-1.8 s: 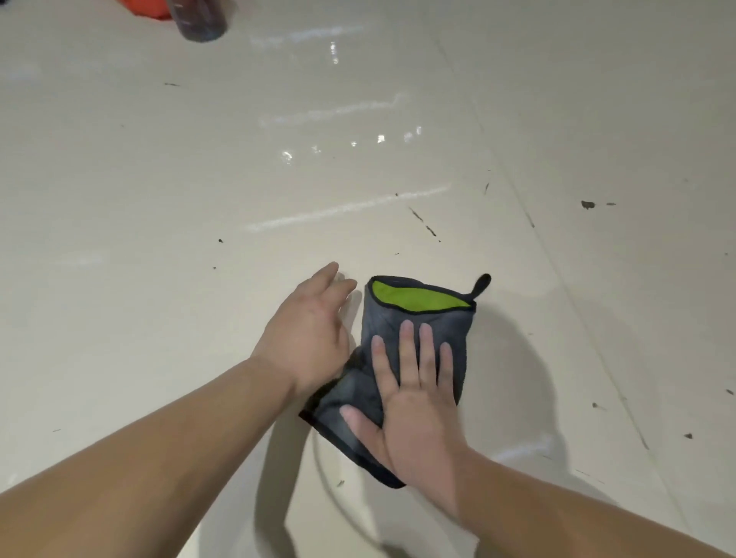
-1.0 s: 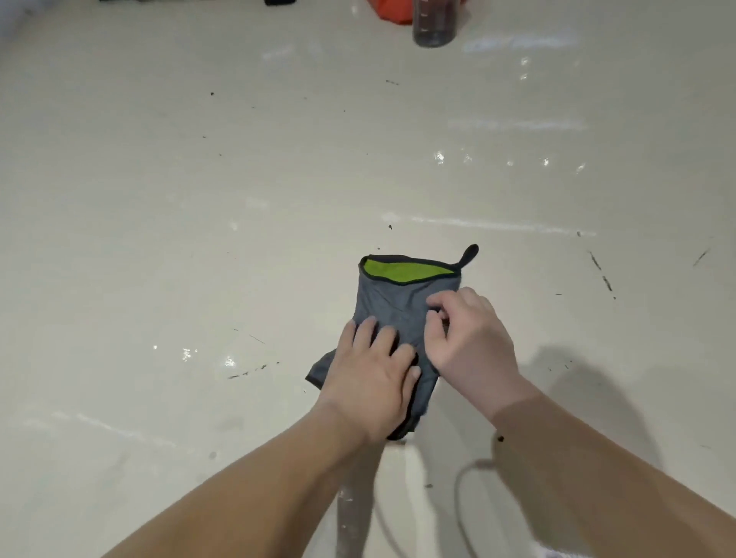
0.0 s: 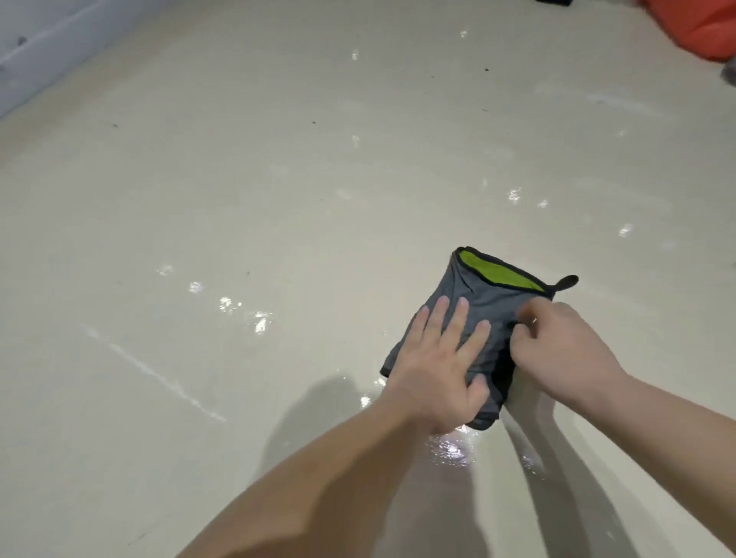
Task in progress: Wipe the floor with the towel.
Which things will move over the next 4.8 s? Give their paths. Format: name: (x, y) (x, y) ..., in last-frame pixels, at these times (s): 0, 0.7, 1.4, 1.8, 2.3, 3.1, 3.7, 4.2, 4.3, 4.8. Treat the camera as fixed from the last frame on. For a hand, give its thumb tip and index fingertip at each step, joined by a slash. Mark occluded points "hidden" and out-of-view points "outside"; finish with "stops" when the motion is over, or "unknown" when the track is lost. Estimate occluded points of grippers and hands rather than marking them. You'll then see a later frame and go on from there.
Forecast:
gray and green towel: (474, 328) (287, 379) outside outside (544, 437) (614, 450) (626, 465) outside outside outside
left hand: (476, 378)/(478, 324) (296, 417)/(281, 365) outside outside (594, 510)/(563, 433) outside/(643, 553) (623, 504)/(593, 455) outside outside outside
right hand: (520, 326)/(514, 326) (327, 345)/(329, 352) (209, 481)/(214, 498) (250, 472)/(254, 485) (585, 413)/(604, 432) (577, 498)/(574, 392) (605, 523)/(572, 412) outside outside outside

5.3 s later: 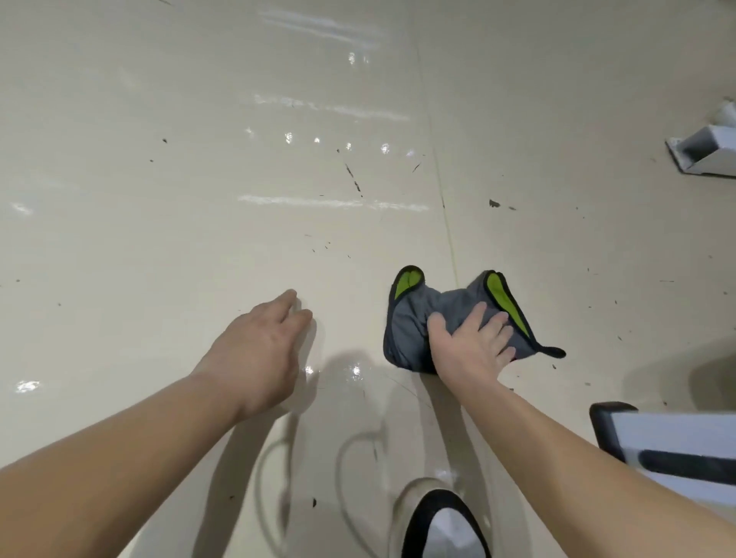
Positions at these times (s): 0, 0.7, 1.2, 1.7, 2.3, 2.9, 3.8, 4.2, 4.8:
gray and green towel: (454, 320) (266, 408) (302, 379) (55, 502) (35, 538) outside outside outside outside
left hand: (287, 350)/(302, 316) (189, 328)/(205, 287) (216, 335)/(242, 300) outside outside/(60, 527) outside outside outside outside
right hand: (439, 320)/(485, 306) (256, 439)/(263, 368) (264, 413)/(296, 352) (55, 511)/(16, 457) outside outside outside outside outside

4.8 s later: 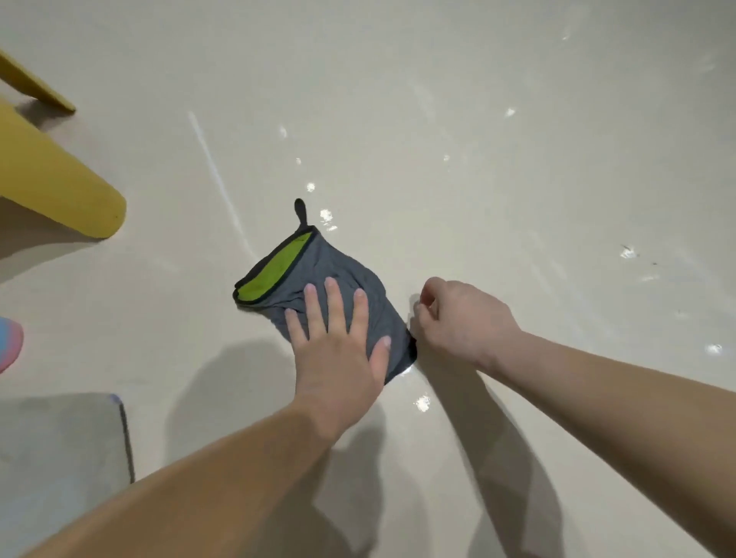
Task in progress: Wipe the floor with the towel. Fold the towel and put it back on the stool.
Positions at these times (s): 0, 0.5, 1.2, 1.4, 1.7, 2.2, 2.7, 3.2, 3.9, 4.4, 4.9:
gray and green towel: (328, 305) (463, 434) outside outside outside outside outside outside (568, 513) (571, 514) (710, 446)
left hand: (383, 335)/(356, 288) (462, 515)/(487, 455) outside outside outside outside outside outside (486, 413)/(512, 416) (489, 498)/(490, 504) (690, 248)/(697, 263)
right hand: (422, 301)/(427, 308) (559, 463)/(561, 470) outside outside outside outside outside outside outside outside outside

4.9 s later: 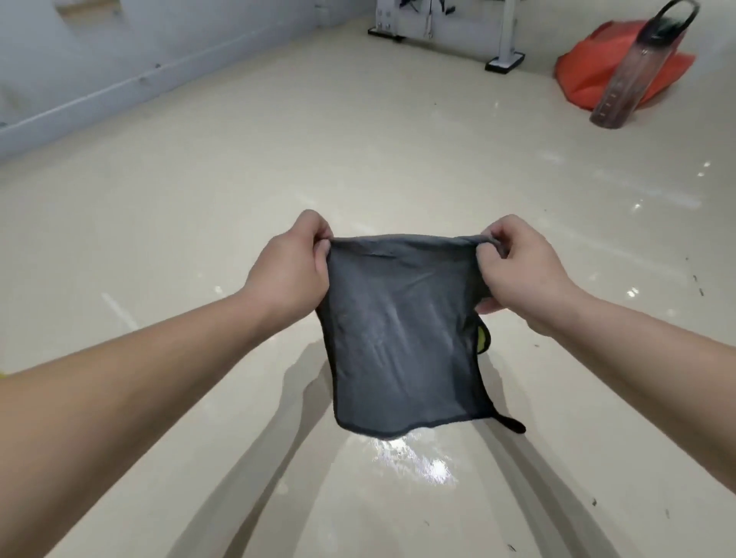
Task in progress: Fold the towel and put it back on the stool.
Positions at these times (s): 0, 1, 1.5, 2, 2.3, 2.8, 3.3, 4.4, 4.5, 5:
gray and green towel: (405, 331) (372, 481) (371, 469) (366, 460) (370, 455) (372, 402) (373, 398) (273, 368) (229, 362) outside
left hand: (321, 238)/(327, 243) (319, 465)/(323, 463) (317, 374)/(314, 372) (342, 510)/(330, 492) outside (314, 352)/(315, 351) (316, 390)/(300, 367) (294, 349)/(269, 341) (237, 344)/(219, 339) outside
right hand: (489, 245)/(481, 246) (433, 466)/(447, 463) (432, 379)/(439, 381) (382, 433)/(398, 435) outside/(403, 550) (423, 374)/(430, 377) (423, 381)/(439, 368) (292, 287)/(270, 316) (231, 267)/(212, 287) outside

